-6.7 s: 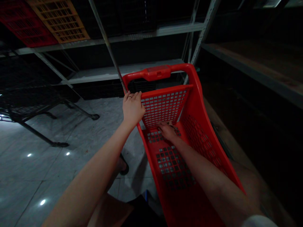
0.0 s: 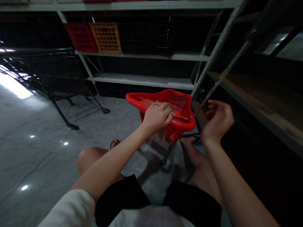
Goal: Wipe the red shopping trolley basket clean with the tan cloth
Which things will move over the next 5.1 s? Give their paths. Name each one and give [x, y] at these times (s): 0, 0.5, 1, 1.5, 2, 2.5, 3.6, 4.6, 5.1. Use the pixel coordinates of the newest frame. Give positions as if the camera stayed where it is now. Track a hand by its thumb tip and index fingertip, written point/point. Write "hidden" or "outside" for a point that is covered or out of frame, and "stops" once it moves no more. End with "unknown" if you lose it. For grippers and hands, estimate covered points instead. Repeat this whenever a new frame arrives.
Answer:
red shopping trolley: [168, 110] [168, 110] [170, 109] [165, 109] [173, 107] [176, 108] [181, 117] [180, 114] [173, 112]
tan cloth: [162, 131] [150, 114] [165, 123] [148, 117] [167, 112] [156, 122] [161, 126] [176, 123] [154, 117]
left hand: [173, 113]/[171, 112] [150, 96]/[151, 98] [167, 104]/[169, 100] [148, 97]/[150, 101] [166, 116]/[164, 109] [157, 107]/[156, 113] [161, 114]/[162, 119] [170, 124]/[174, 121] [157, 122]/[157, 117]
right hand: [215, 107]/[203, 101] [176, 111]/[179, 117] [184, 110]/[185, 114] [187, 107]/[188, 114] [191, 102]/[186, 103] [188, 107]/[183, 107] [189, 119]/[184, 122] [185, 118]/[182, 123] [169, 117]/[172, 126]

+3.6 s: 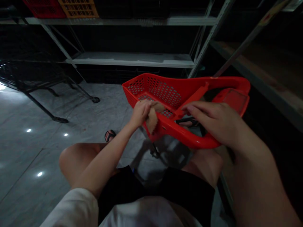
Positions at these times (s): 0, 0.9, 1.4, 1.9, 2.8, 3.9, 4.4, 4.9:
red shopping trolley: [178, 104] [176, 101] [166, 100] [153, 104] [145, 105] [148, 104] [150, 103] [152, 102]
tan cloth: [153, 116] [170, 113] [143, 105] [142, 103] [139, 100] [145, 102] [145, 126] [142, 98]
left hand: [152, 101]/[155, 107] [162, 115]/[168, 110] [147, 113]/[147, 105] unknown
right hand: [189, 107]/[182, 112] [183, 107]/[178, 112] [160, 106]/[166, 117] [157, 110]/[168, 121] [160, 111]/[163, 120] [163, 111]/[166, 118] unknown

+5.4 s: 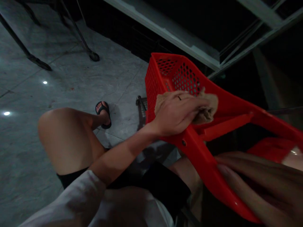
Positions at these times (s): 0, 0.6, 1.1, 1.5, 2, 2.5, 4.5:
red shopping trolley: [199, 113] [197, 103] [192, 98] [199, 102] [199, 106] [200, 103] [197, 106]
tan cloth: [201, 106] [175, 91] [172, 93] [156, 97] [172, 108] [165, 103] [151, 96]
left hand: [192, 111]/[205, 108] [180, 88]/[174, 91] [171, 94]/[170, 90] [170, 102]/[172, 95] [164, 115]/[176, 109] [192, 120]/[187, 111] [156, 111]/[158, 98]
right hand: [228, 170]/[210, 164] [219, 121]/[207, 115] [202, 110]/[199, 117] [201, 111]/[198, 118] [210, 118]/[203, 125] [206, 120]/[201, 124] [208, 118]/[205, 127]

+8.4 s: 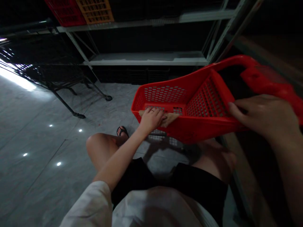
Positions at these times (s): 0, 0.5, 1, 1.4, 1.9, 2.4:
red shopping trolley: [194, 107] [185, 103] [173, 90] [169, 87] [168, 88] [170, 90]
tan cloth: [166, 118] [145, 124] [152, 120] [144, 120] [144, 124] [142, 119]
left hand: [164, 116]/[160, 115] [142, 122]/[141, 124] [150, 120]/[149, 119] [135, 120]/[140, 117] [159, 127]/[164, 121] [142, 118]/[144, 118]
right hand: [228, 105]/[235, 110] [225, 90]/[228, 91] [158, 108]/[157, 111] [160, 107]/[158, 112] [169, 105]/[168, 110] [174, 102]/[173, 107]

